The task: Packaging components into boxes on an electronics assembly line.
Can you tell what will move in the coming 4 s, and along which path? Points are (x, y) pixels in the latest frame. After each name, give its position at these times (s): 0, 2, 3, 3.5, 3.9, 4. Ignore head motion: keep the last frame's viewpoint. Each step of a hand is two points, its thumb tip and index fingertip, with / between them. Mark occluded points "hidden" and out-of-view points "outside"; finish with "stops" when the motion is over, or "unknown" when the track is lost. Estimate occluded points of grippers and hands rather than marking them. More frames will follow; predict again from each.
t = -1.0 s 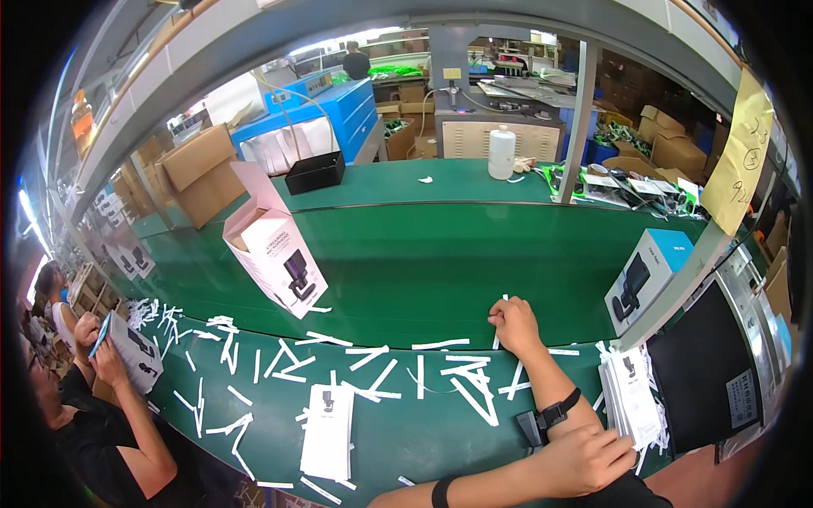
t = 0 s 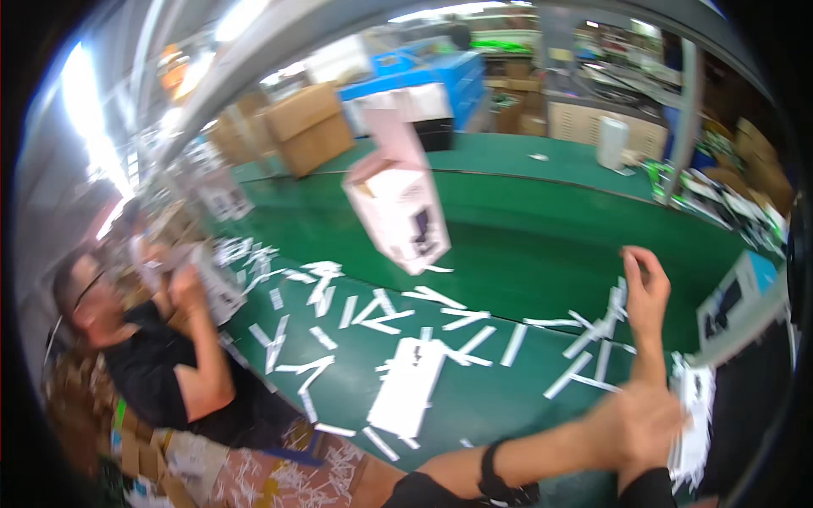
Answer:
left hand: (656, 441)/(674, 421) (653, 459)/(681, 410) (665, 365)/(621, 267) (678, 417)/(664, 269) (650, 388)/(602, 250) (682, 391)/(664, 277)
right hand: (628, 258)/(626, 250) (665, 368)/(662, 361) (626, 361)/(625, 311) (677, 427)/(666, 262) unknown

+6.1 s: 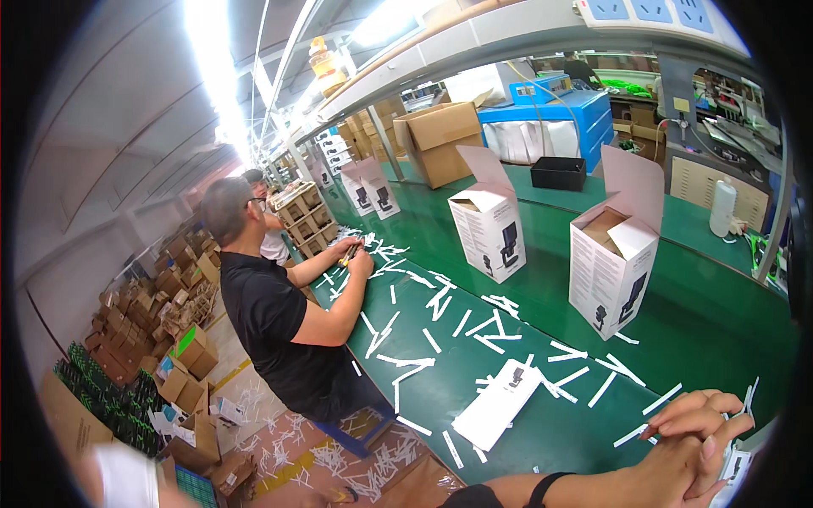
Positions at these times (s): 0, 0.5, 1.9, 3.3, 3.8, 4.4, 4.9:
white product box with blue lid: (611, 268) (611, 268) (661, 290) (739, 315) (729, 316) (743, 308) (716, 308)
white instruction booklet: (498, 404) (498, 404) (498, 404) (624, 301) (699, 198) hidden hidden
right hand: (705, 465)/(695, 418) (698, 433)/(702, 338) (665, 338)/(708, 278) (756, 308)/(765, 294) (753, 309)/(760, 293) (767, 300)/(772, 290) (755, 292)/(763, 279)

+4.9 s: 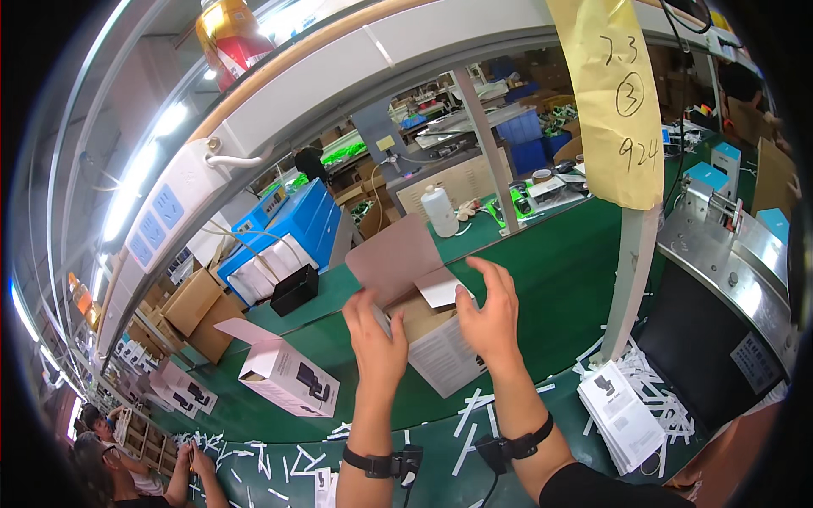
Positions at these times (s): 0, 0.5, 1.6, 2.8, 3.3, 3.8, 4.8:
white product box with blue lid: (432, 333) (433, 338) (451, 330) (469, 329) (478, 321) (484, 321) (333, 368)
left hand: (404, 319)/(375, 286) (405, 326)/(406, 307) (422, 325)/(414, 307) (452, 325)/(441, 325) (461, 313)/(454, 318) (447, 310)/(441, 296) (409, 399)/(411, 396)
right hand: (464, 285)/(466, 267) (451, 304)/(454, 288) (468, 316)/(475, 290) (474, 325)/(487, 310) (482, 316)/(498, 297) (508, 291)/(507, 288) (324, 348)/(342, 288)

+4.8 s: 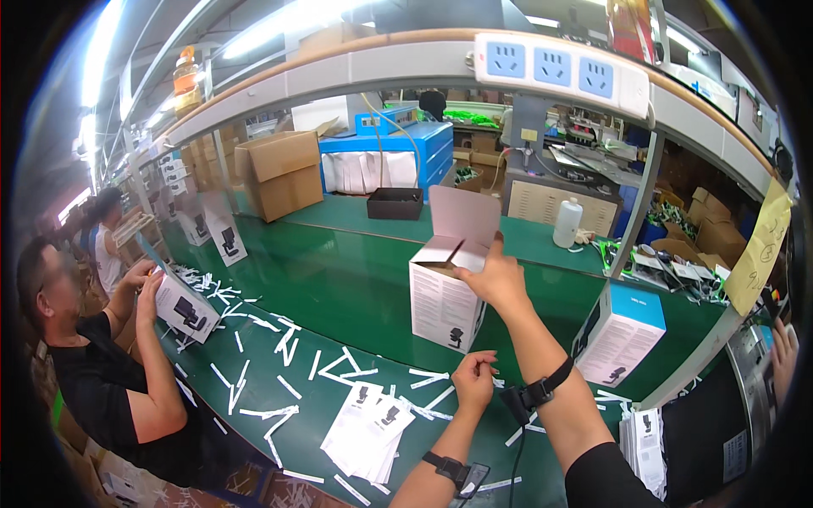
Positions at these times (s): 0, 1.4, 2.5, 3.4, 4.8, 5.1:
white product box with blue lid: (448, 295) (522, 319) (543, 324) (559, 321) (579, 329) (578, 329)
white instruction booklet: (379, 436) (379, 436) (524, 234) (543, 245) hidden hidden
left hand: (485, 359)/(491, 358) (463, 312)/(447, 288) (518, 269)/(503, 257) (524, 271)/(523, 217) (556, 282)/(556, 262) (560, 296)/(562, 274)
right hand: (458, 272)/(502, 232) (556, 307)/(572, 282) (571, 308)/(587, 284) (578, 309)/(596, 286) (590, 317)/(579, 318) (595, 318)/(582, 321)

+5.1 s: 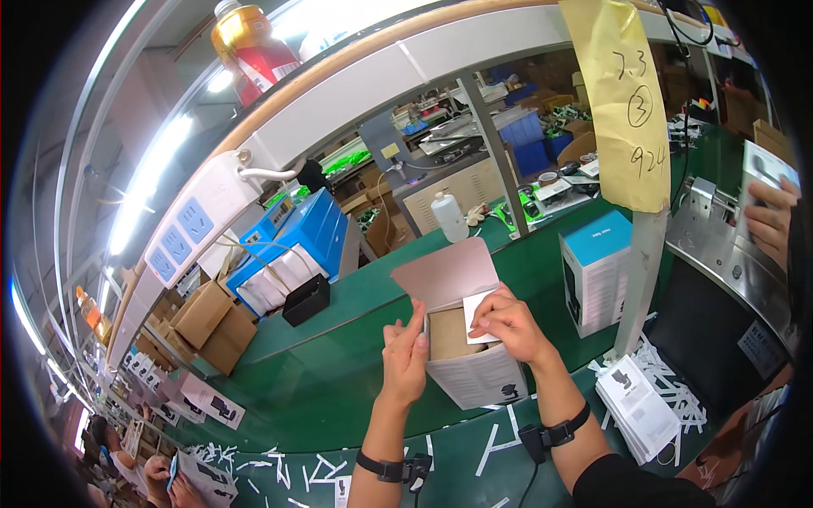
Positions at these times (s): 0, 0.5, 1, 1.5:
white product box with blue lid: (470, 348) (478, 342) (480, 345) (487, 344)
left hand: (425, 334)/(422, 307) (448, 328)/(413, 296) (449, 348)/(438, 331) (464, 334)/(455, 314)
right hand: (483, 325)/(473, 334) (495, 314)/(502, 263) (508, 330)/(492, 303) (505, 334)/(508, 304)

